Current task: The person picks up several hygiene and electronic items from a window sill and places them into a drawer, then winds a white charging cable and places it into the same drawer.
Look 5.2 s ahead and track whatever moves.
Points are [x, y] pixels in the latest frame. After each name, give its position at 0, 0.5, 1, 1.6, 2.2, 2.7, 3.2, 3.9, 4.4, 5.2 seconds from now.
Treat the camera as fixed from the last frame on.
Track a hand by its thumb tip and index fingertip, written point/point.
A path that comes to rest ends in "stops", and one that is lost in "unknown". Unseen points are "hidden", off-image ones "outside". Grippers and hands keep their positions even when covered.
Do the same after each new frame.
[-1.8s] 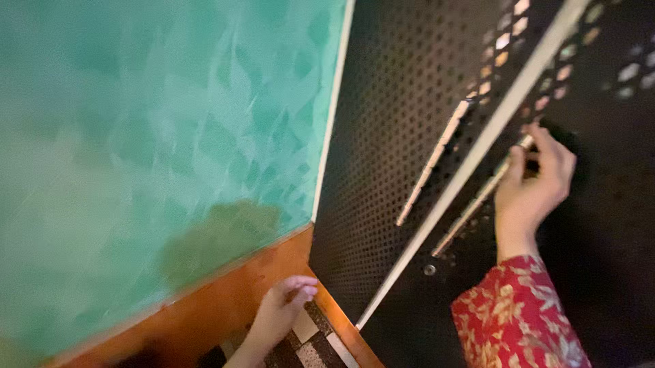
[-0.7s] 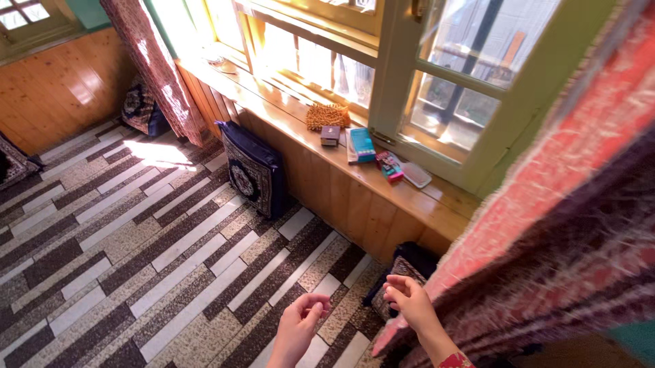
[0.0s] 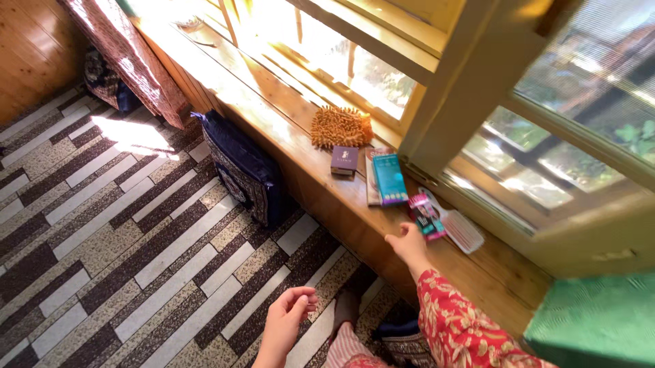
teal hair oil box: [389, 179] [389, 163] [353, 235] outside outside outside outside outside outside outside
left hand: [304, 297]/[312, 293] [313, 228]/[319, 226] [347, 214]/[354, 204] outside outside outside outside outside outside outside
right hand: [388, 234]/[402, 223] [380, 184]/[404, 165] [381, 246]/[354, 232] outside outside outside outside outside outside outside

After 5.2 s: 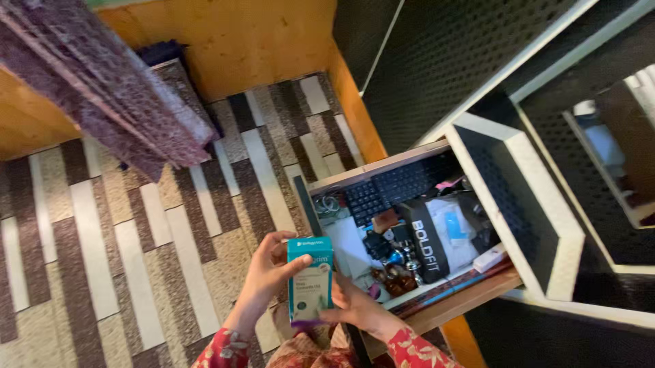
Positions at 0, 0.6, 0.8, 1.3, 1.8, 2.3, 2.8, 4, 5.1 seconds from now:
teal hair oil box: [310, 280] [445, 252] [444, 254] [389, 256] [376, 220] stops
wooden drawer with black front: [407, 237] [427, 237] [422, 237] [407, 239] [395, 217] [394, 202] [392, 198] [394, 206] [392, 206]
pink and black hairbrush: [448, 185] [448, 185] [448, 185] [448, 185] [448, 185] [448, 185] [448, 185] [448, 185] [407, 179]
small clear bottle with green cap: hidden hidden hidden [467, 186] [458, 177] [456, 170] [451, 169] [343, 234] [352, 218]
left hand: [306, 259]/[296, 238] [346, 239]/[315, 222] [340, 256]/[306, 226] [314, 261]/[283, 231] [312, 251]/[283, 224] [315, 243]/[285, 213] [316, 235]/[286, 210] [323, 231]/[293, 206] [320, 239]/[289, 209]
right hand: [323, 315]/[320, 270] [442, 265]/[438, 262] [442, 265]/[438, 263] [386, 270]/[391, 262] [447, 194]/[456, 186] [448, 169]/[463, 182] [448, 169]/[463, 181] [367, 290]/[340, 276] [410, 175]/[439, 175]

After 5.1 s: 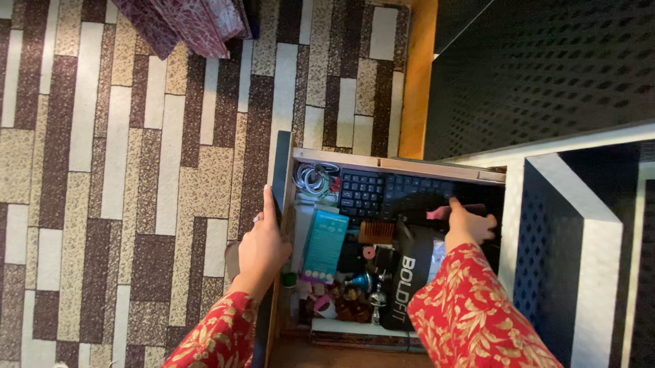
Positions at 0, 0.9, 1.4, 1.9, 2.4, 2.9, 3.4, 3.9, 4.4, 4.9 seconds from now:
teal hair oil box: [324, 244] [324, 244] [332, 237] [328, 229] [333, 224] [292, 244] [284, 265] [289, 269] [444, 205] [454, 188]
wooden drawer with black front: [387, 260] [381, 265] [379, 270] [382, 272] [385, 273] [387, 270] [379, 268] [378, 271] [384, 268] [386, 267]
pink and black hairbrush: [440, 213] [355, 254] [344, 255] [331, 257] [314, 259] stops
left hand: [283, 239]/[260, 186] [285, 231]/[260, 185] [279, 239]/[258, 185] [284, 237]/[261, 184] [271, 225]/[244, 182] [257, 234]/[237, 184] [260, 235]/[238, 183] [258, 234]/[236, 184] [256, 239]/[236, 184] [254, 233]/[234, 181]
right hand: [452, 201]/[490, 220] [345, 263]/[364, 243] [329, 234]/[358, 218] [315, 234]/[353, 204] [379, 223]/[361, 213] [304, 236]/[320, 211] [290, 248]/[294, 232] [293, 263]/[297, 230] [480, 223]/[478, 196] [477, 196]/[485, 189]

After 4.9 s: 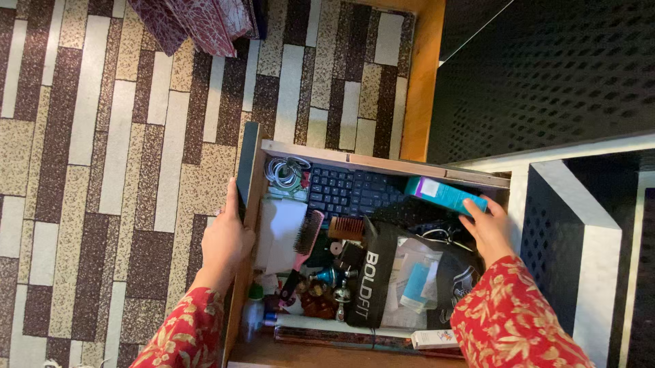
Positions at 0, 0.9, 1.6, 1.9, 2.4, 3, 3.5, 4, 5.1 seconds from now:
teal hair oil box: [446, 195] [454, 222] [467, 204] [467, 204] [465, 181] stops
wooden drawer with black front: [368, 261] [369, 261] [370, 263] [370, 265] [368, 275] [336, 234] stops
left hand: [243, 229]/[226, 176] [247, 235]/[228, 179] [247, 238]/[229, 183] [245, 235]/[226, 181] [232, 263]/[223, 235] outside outside outside outside
right hand: [469, 204]/[477, 198] [486, 215]/[491, 210] [434, 215]/[451, 189] [432, 213]/[453, 188] [344, 256]/[346, 238] [109, 273]/[103, 266] outside outside outside

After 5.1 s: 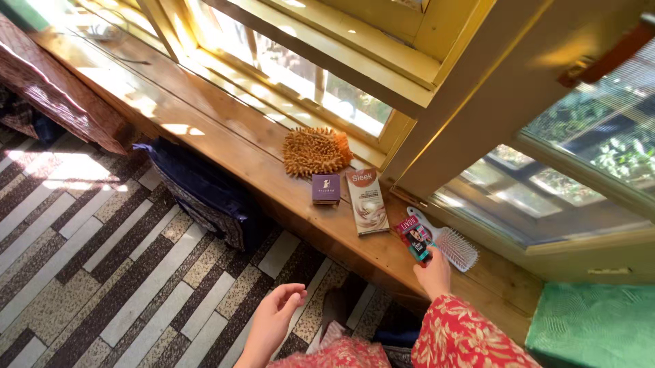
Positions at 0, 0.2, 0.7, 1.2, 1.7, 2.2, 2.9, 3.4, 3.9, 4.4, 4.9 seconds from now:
pink Livon serum box: [416, 239] [416, 227] [403, 252] outside outside outside outside outside outside stops
left hand: [297, 293]/[302, 286] [306, 283]/[310, 277] [317, 285]/[322, 278] outside outside outside outside outside outside outside outside
right hand: [416, 263]/[430, 245] [409, 251]/[426, 225] [384, 264]/[411, 251] outside outside outside outside outside outside outside outside

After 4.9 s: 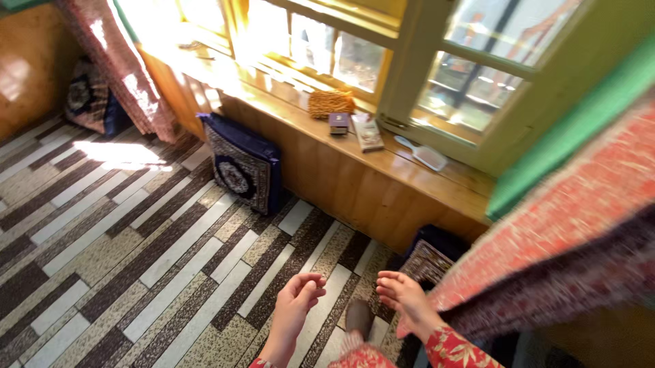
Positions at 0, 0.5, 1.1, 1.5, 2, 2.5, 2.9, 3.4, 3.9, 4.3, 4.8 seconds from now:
cream and brown Sleek box: [367, 133] [367, 133] [363, 114] [353, 114] [312, 171] [413, 269] outside outside outside outside outside
left hand: [311, 283]/[319, 279] [305, 184]/[311, 184] [310, 146]/[315, 148] [294, 159]/[298, 160] [300, 168]/[305, 173] [386, 257]/[396, 254] outside outside outside outside outside
right hand: [385, 279]/[381, 275] [379, 188]/[380, 187] [358, 151]/[384, 134] [350, 157]/[377, 139] [323, 229]/[350, 190] [379, 324]/[438, 300] outside outside outside outside outside

